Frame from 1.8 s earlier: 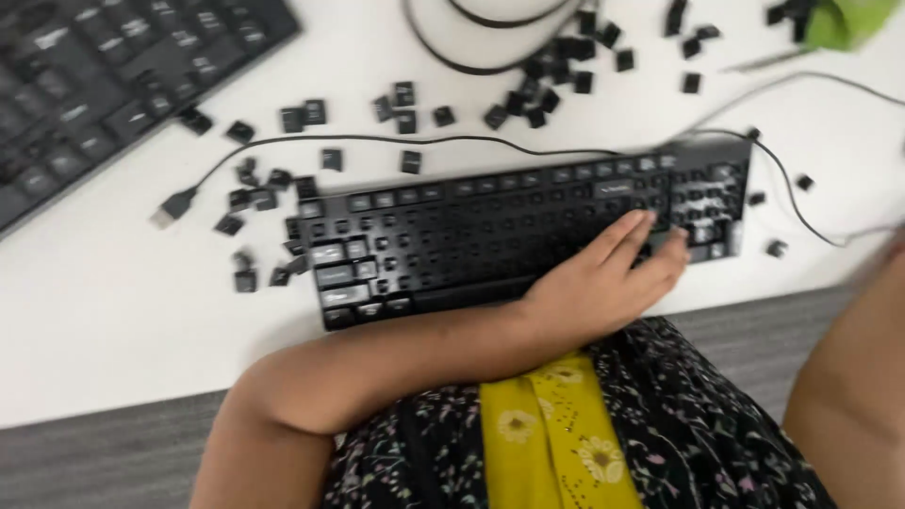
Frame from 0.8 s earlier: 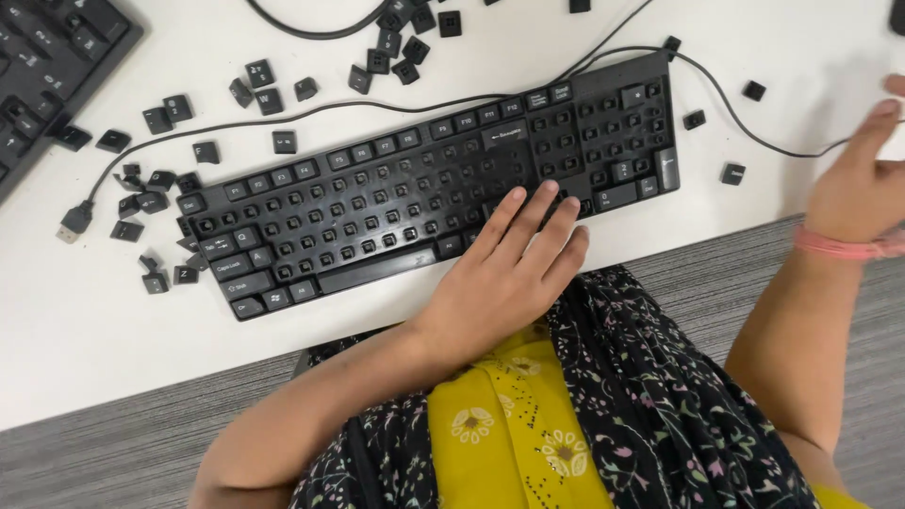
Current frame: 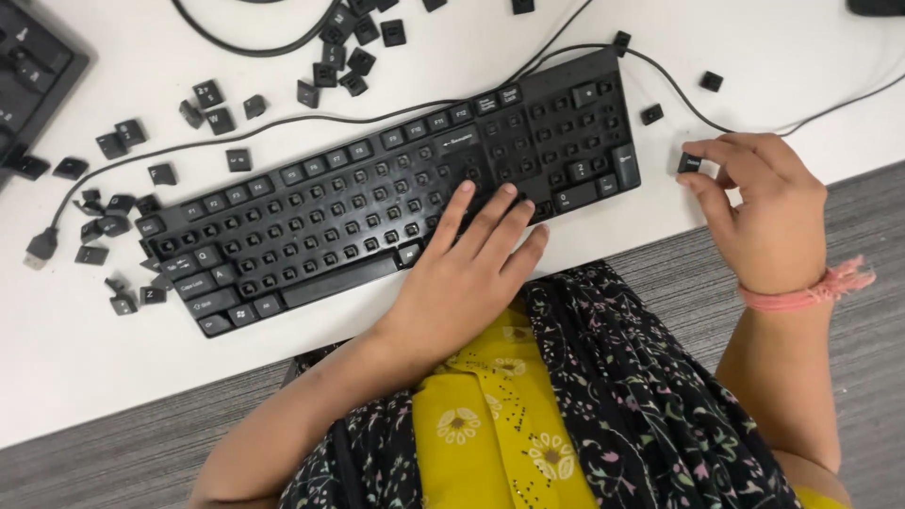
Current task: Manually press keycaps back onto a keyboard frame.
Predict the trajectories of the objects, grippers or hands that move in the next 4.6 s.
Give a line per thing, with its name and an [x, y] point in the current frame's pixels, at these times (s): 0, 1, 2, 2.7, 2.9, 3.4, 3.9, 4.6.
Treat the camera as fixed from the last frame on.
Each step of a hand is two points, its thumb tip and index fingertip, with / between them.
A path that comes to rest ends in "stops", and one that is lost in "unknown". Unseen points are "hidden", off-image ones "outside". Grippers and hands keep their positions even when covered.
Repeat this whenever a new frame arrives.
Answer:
black Delete keycap: [689, 163] [464, 243] [446, 243] [484, 171] [449, 179] [442, 181] [457, 184] hidden
left hand: [508, 267]/[530, 221] [445, 264]/[443, 221] [452, 261]/[448, 255] [269, 275]/[261, 269] [263, 287]/[264, 283] [234, 301]/[242, 304] [226, 311]/[233, 312] [223, 315]/[227, 309]
right hand: [674, 176]/[683, 147] [478, 224]/[458, 217] [460, 249]/[446, 235] [502, 169]/[492, 147] [477, 187]/[468, 174] [475, 190]/[462, 166] [494, 188]/[498, 178] [496, 189]/[498, 180]

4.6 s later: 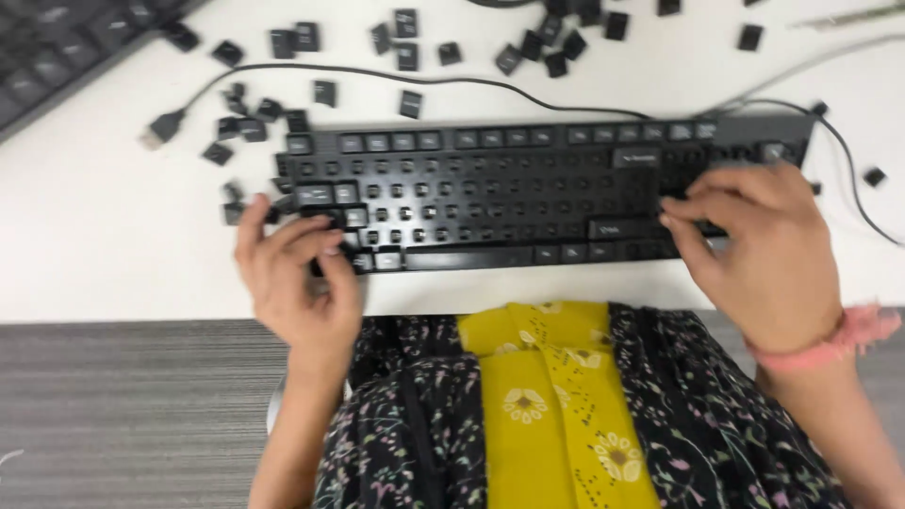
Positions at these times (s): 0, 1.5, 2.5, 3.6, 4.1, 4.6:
black keyboard with missing keycaps: [537, 194] [530, 196] [547, 230] stops
small black keycap: hidden hidden hidden [836, 127] [736, 95] [705, 74]
left hand: [323, 243]/[334, 239] [323, 242]/[318, 229] [315, 247]/[319, 242] [299, 250]/[309, 257] stops
right hand: [671, 219]/[680, 211] [703, 239]/[715, 232] [715, 223]/[746, 209] [892, 127]/[851, 101] [734, 115]/[741, 88] unknown

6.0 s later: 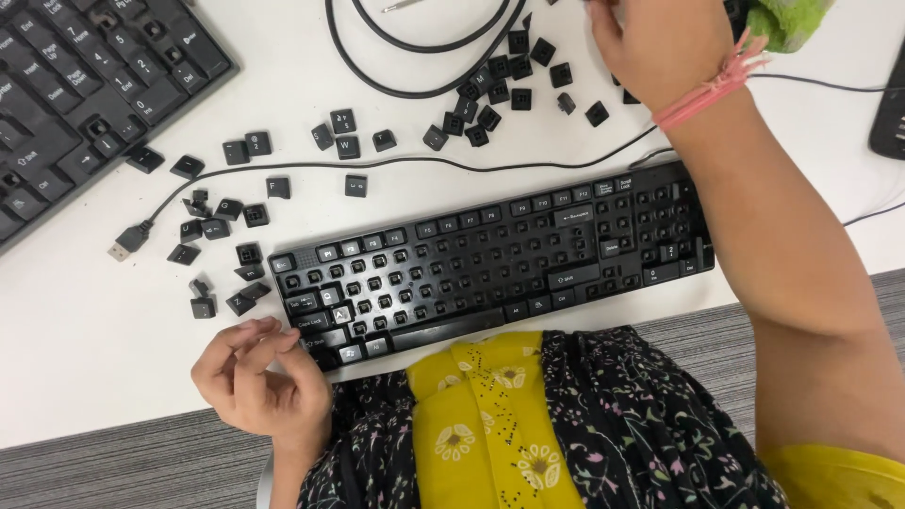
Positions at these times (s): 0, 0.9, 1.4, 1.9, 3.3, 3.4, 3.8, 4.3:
black number keycap: hidden [551, 149] [550, 155] [531, 146] [673, 215] stops

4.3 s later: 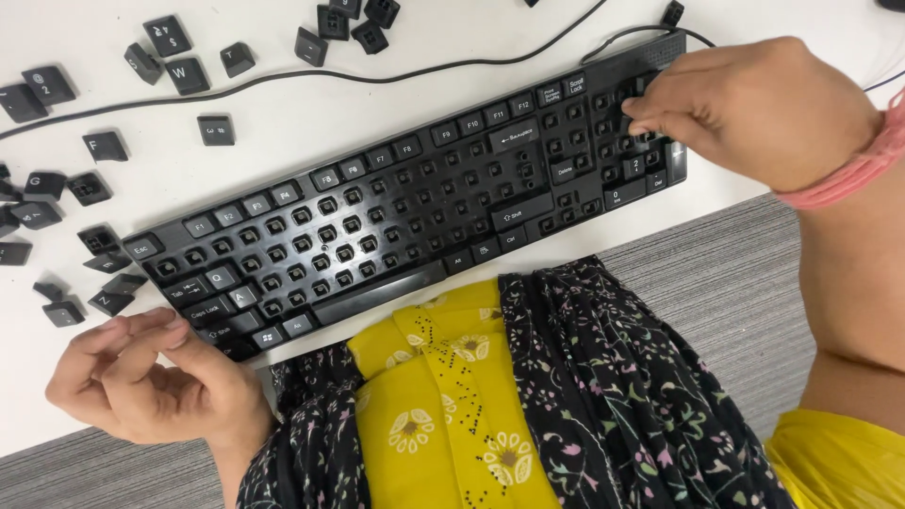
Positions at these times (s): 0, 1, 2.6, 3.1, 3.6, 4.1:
black number keycap: [635, 117] [634, 131] hidden [799, 53] [712, 74] [644, 90]
left hand: [153, 332]/[178, 332] [155, 330]/[177, 335] [157, 329]/[177, 331] [153, 334]/[169, 329] [156, 352]/[149, 350] [151, 345]/[148, 343]

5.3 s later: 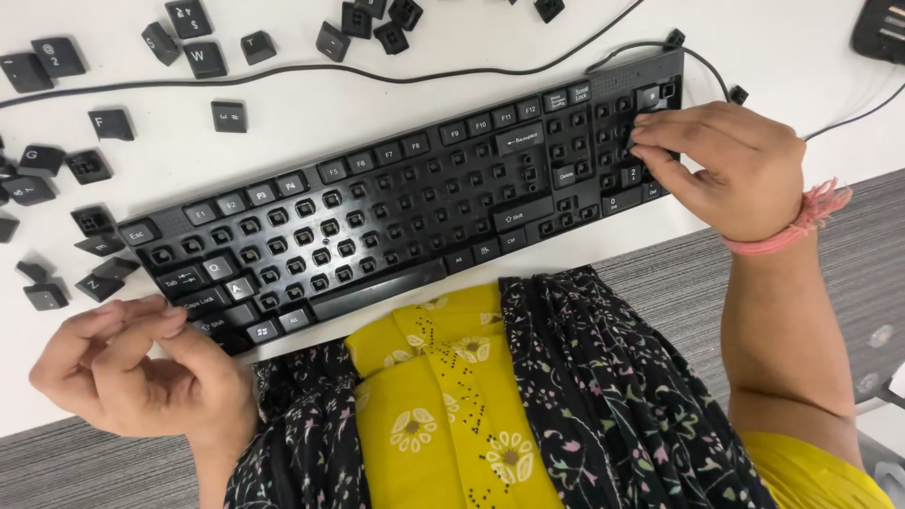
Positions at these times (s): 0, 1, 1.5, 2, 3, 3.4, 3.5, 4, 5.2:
black number keycap: [635, 140] hidden hidden [655, 132] stops
left hand: [151, 317]/[173, 321] [150, 320]/[175, 306] [150, 310]/[171, 300] [130, 306]/[135, 301] [122, 310]/[145, 301] [124, 311]/[143, 303] [121, 306]/[136, 305] [127, 306]/[131, 305] [103, 298]/[122, 307]
right hand: [635, 141]/[648, 129] [636, 129]/[628, 134] [638, 127]/[627, 130] outside outside unknown

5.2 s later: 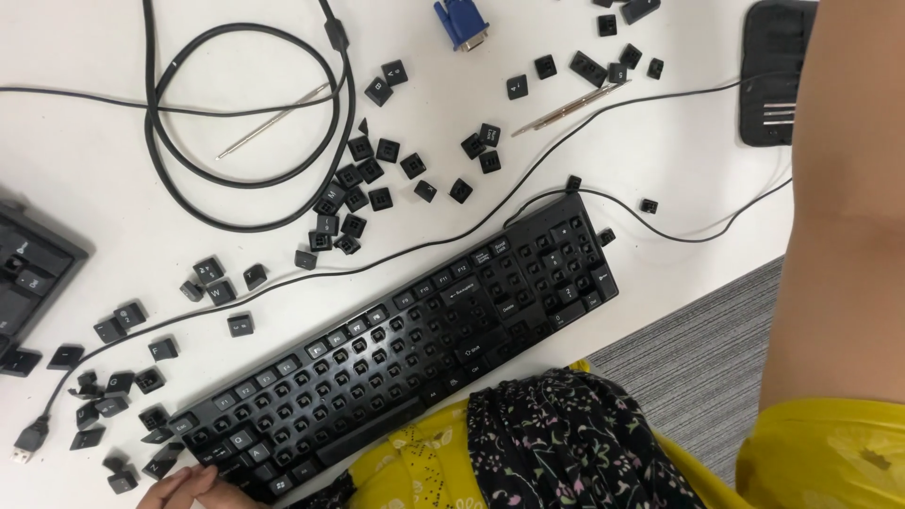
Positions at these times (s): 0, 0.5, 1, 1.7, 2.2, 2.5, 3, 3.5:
bunch of black keycaps: [611, 49] [611, 49] [584, 70] [538, 146] stops
long black keycap: [641, 9] [641, 9] [596, 79] [571, 156] [571, 156] [571, 156] [560, 141] hidden
left hand: [184, 472]/[198, 477] [213, 483]/[211, 477] [200, 479]/[202, 477] [191, 501]/[199, 492] [196, 494]/[204, 487] [200, 493]/[205, 488] [201, 492]/[214, 474] [206, 484]/[222, 470]

